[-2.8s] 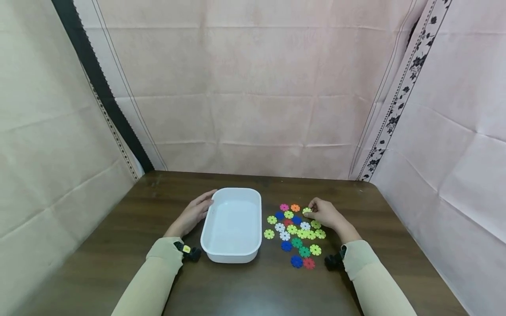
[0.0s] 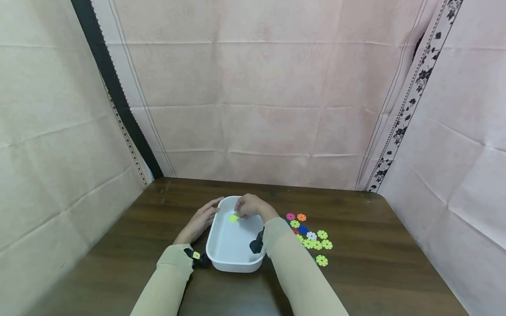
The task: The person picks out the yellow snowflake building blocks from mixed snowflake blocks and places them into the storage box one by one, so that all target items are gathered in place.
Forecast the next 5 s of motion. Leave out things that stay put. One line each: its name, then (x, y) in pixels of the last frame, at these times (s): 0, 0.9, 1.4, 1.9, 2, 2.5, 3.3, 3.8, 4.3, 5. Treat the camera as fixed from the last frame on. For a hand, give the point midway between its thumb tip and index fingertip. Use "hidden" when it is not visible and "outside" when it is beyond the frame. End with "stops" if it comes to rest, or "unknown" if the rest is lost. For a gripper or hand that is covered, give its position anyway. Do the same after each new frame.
yellow snowflake block: (295, 224) (295, 224) (295, 224) (296, 223) (296, 223) (296, 222) (298, 220) (297, 213) (298, 209) (293, 204)
right hand: (234, 214) (261, 197) (288, 216) (296, 221) (296, 221) (295, 222) (296, 220) (297, 212) (298, 207) (292, 200)

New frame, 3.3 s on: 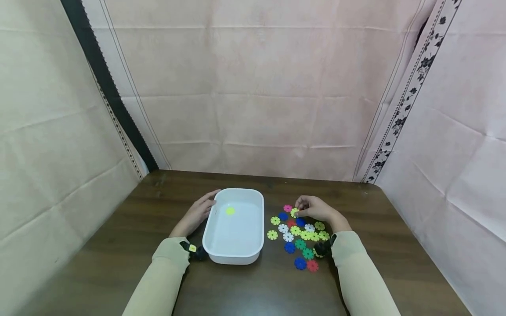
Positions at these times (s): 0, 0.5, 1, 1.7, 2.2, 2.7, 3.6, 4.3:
yellow snowflake block: (295, 212) (294, 205) (296, 201) (290, 196) (260, 190) (241, 200) (241, 209) (241, 212)
right hand: (294, 212) (294, 203) (295, 199) (290, 192) (260, 186) (240, 197) (238, 206) (236, 202)

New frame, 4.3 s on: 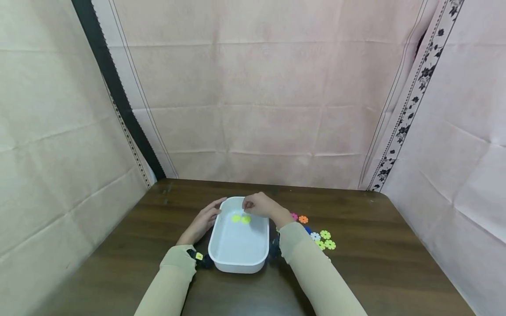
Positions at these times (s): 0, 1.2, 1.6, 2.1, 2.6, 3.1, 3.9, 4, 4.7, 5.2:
yellow snowflake block: (280, 229) (280, 229) (280, 229) (280, 229) (280, 229) (280, 229) (281, 228) (281, 227) (282, 220) (280, 217)
right hand: (242, 210) (245, 204) (250, 203) (264, 204) (277, 221) (277, 225) (277, 229) (277, 228) (278, 219) (278, 217)

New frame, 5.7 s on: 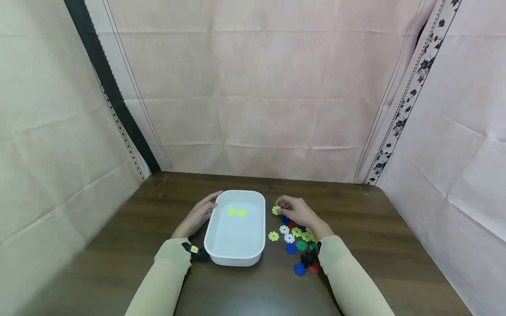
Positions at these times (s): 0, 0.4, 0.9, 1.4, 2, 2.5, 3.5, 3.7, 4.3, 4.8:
yellow snowflake block: (276, 210) (276, 209) (274, 204) (264, 199) (253, 203) (252, 212) stops
right hand: (275, 208) (275, 206) (273, 202) (263, 196) (247, 201) (247, 210) (239, 209) (238, 207) (238, 205) (242, 204)

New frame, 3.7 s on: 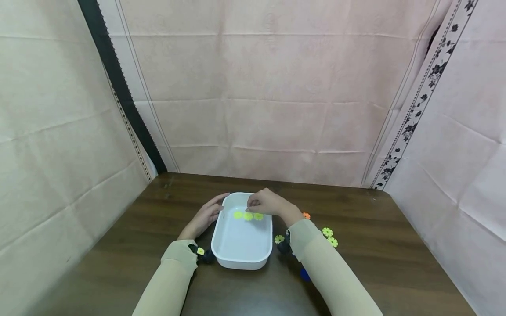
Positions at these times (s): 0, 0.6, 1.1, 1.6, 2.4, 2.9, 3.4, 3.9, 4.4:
right hand: (245, 210) (244, 208) (249, 207) (262, 200) (277, 230) (278, 239) (278, 238) (278, 239) (279, 234)

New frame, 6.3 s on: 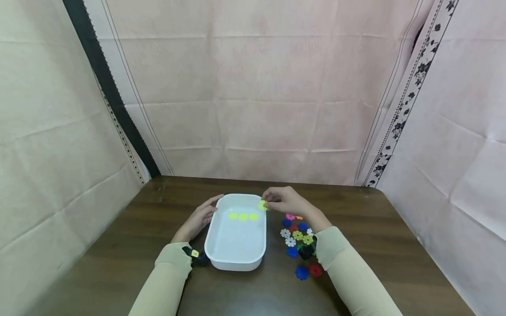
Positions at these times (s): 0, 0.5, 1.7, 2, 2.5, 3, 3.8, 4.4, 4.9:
yellow snowflake block: (263, 205) (237, 215) (229, 226) stops
right hand: (261, 204) (237, 212) (231, 218) (229, 217) (231, 216) (238, 212) (269, 209) (296, 227) (296, 235)

